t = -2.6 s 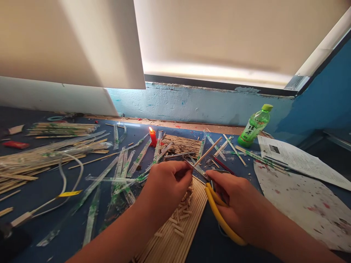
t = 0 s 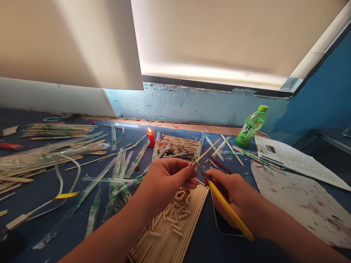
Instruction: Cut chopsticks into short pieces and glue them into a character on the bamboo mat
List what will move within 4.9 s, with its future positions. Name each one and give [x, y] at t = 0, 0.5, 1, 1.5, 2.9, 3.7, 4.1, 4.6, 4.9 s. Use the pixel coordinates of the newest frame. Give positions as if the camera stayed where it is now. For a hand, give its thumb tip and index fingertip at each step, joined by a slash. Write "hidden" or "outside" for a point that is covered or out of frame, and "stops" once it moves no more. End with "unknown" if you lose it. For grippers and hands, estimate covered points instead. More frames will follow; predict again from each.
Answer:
yellow and red handled scissors: [216, 192] [217, 193] [224, 186] [235, 162] [248, 161] stops
wooden chopstick: [207, 151] [208, 153] [207, 148] [209, 152] [224, 181] hidden hidden hidden hidden
short chopstick piece: hidden hidden hidden hidden [193, 164] [198, 169] [201, 173] stops
left hand: [200, 167]/[199, 170] [195, 172]/[198, 171] [197, 163]/[195, 166] [197, 163]/[198, 171] [200, 167]/[198, 175] [205, 172]/[201, 181] [207, 176]/[204, 183] [209, 178]/[203, 184] [210, 180]/[205, 186]
right hand: [209, 196]/[210, 197] [206, 194]/[211, 198] [211, 189]/[208, 176] [235, 161]/[236, 154] [228, 180]/[227, 185] [227, 204]/[227, 181] [229, 208]/[227, 180] [228, 206]/[227, 179] [236, 226]/[225, 187]

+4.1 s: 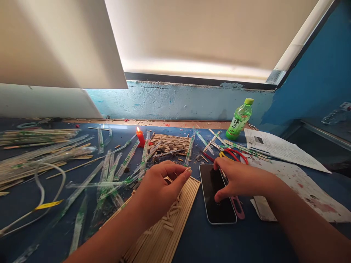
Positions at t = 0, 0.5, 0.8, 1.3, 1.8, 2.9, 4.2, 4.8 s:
wooden chopstick: hidden hidden hidden hidden [198, 157] [218, 162] [220, 164] [223, 164]
short chopstick piece: [188, 169] [188, 169] [188, 171] [191, 172] [194, 177] hidden [194, 175] [194, 176]
left hand: [193, 171]/[191, 178] [195, 173]/[191, 179] [196, 174]/[193, 180] [197, 176]/[194, 181] [200, 182]/[200, 189] [176, 212]/[185, 217] [198, 181]/[196, 197] [197, 181]/[196, 195]
right hand: [217, 199]/[216, 173] [216, 198]/[216, 172] [223, 215]/[214, 179] [214, 194]/[215, 172] [200, 175]/[195, 170] [208, 171]/[209, 172] [216, 183]/[211, 161] [215, 168]/[214, 167]

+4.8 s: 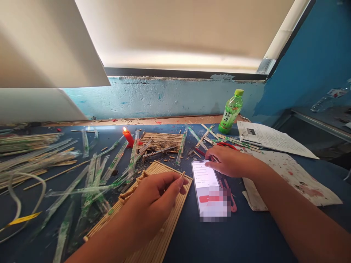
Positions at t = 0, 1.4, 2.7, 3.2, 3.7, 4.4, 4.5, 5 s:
wooden chopstick: [214, 159] [186, 157] [204, 164] [204, 163] [200, 157] [190, 161] [189, 161] [190, 157]
right hand: [206, 163]/[207, 162] [190, 181]/[184, 173] [197, 147]/[187, 154] [197, 147]/[187, 154] [198, 150]/[189, 151] [188, 161]/[182, 171] [186, 166]/[182, 172] [182, 177]/[183, 179]

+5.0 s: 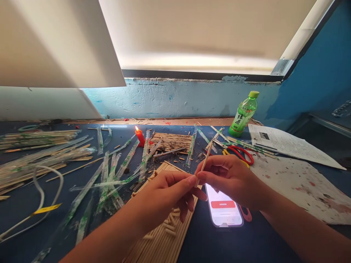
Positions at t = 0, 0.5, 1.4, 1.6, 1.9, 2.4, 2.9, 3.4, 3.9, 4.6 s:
yellow and red handled scissors: [236, 153] [236, 153] [230, 155] [230, 155] [231, 146] [219, 180] [210, 191] [207, 189] [206, 189] [205, 191]
wooden chopstick: [206, 159] [204, 160] [197, 153] [195, 152] [194, 152] [180, 141] [192, 149] [193, 150] [193, 152] [193, 153]
left hand: [202, 177]/[207, 192] [205, 182]/[207, 191] [197, 175]/[198, 183] [196, 172]/[198, 183] [192, 172]/[194, 179] [180, 161]/[182, 168] [183, 170]/[186, 179] [180, 171]/[185, 173] [178, 171]/[183, 174] [178, 173]/[182, 180]
right hand: [198, 179]/[198, 181] [198, 181]/[197, 181] [227, 158]/[226, 150] [231, 159]/[228, 149] [233, 155]/[231, 139] [215, 193]/[202, 163] [204, 198]/[193, 172] [199, 195]/[192, 174] [196, 197]/[192, 181] [199, 194]/[199, 196]

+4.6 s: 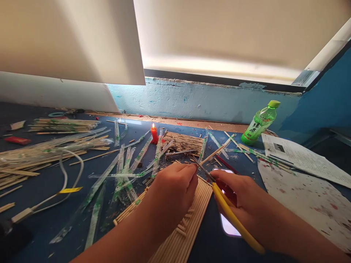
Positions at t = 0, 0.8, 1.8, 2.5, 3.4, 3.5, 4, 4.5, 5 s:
yellow and red handled scissors: [220, 196] [223, 191] [223, 195] [224, 195] [224, 190] [225, 188] [238, 164] [242, 159] [252, 159]
wooden chopstick: [210, 156] [212, 153] [212, 155] [213, 154] [212, 150] [211, 149] [212, 145] [215, 152] [226, 167]
left hand: [195, 174]/[197, 181] [201, 163]/[202, 167] [203, 165]/[203, 170] [205, 163]/[204, 166] [205, 163]/[204, 171] [204, 163]/[204, 171] [200, 164]/[206, 165] [204, 166]/[207, 172] [211, 176]/[212, 187]
right hand: [215, 198]/[214, 200] [209, 199]/[218, 197] [214, 195]/[215, 199] [208, 198]/[213, 196] [213, 196]/[208, 174] [214, 195]/[209, 172] [227, 170]/[222, 156] [239, 153]/[241, 151] [229, 170]/[231, 174]

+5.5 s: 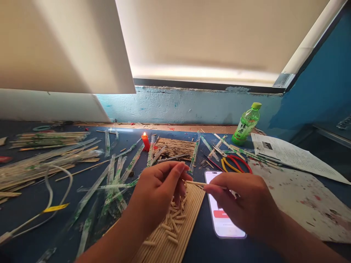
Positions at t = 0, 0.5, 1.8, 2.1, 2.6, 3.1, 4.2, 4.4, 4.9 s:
yellow and red handled scissors: [233, 162] [233, 162] [233, 162] [232, 163] [232, 163] [219, 179] [209, 196] stops
wooden chopstick: [206, 186] [209, 182] [207, 183] [205, 175] [198, 167] [188, 157] [194, 161] stops
left hand: [189, 167]/[192, 179] [201, 181]/[207, 197] [212, 195]/[217, 208] [207, 188]/[210, 200] [201, 180]/[203, 190] [188, 170]/[189, 185] [187, 177]/[189, 188] [187, 177]/[188, 189] [186, 178]/[187, 191]
right hand: [209, 190]/[217, 202] [209, 183]/[212, 193] [207, 185]/[202, 173] [221, 163]/[216, 155] [232, 170]/[233, 157] [217, 191]/[207, 159] [208, 209]/[197, 174] stops

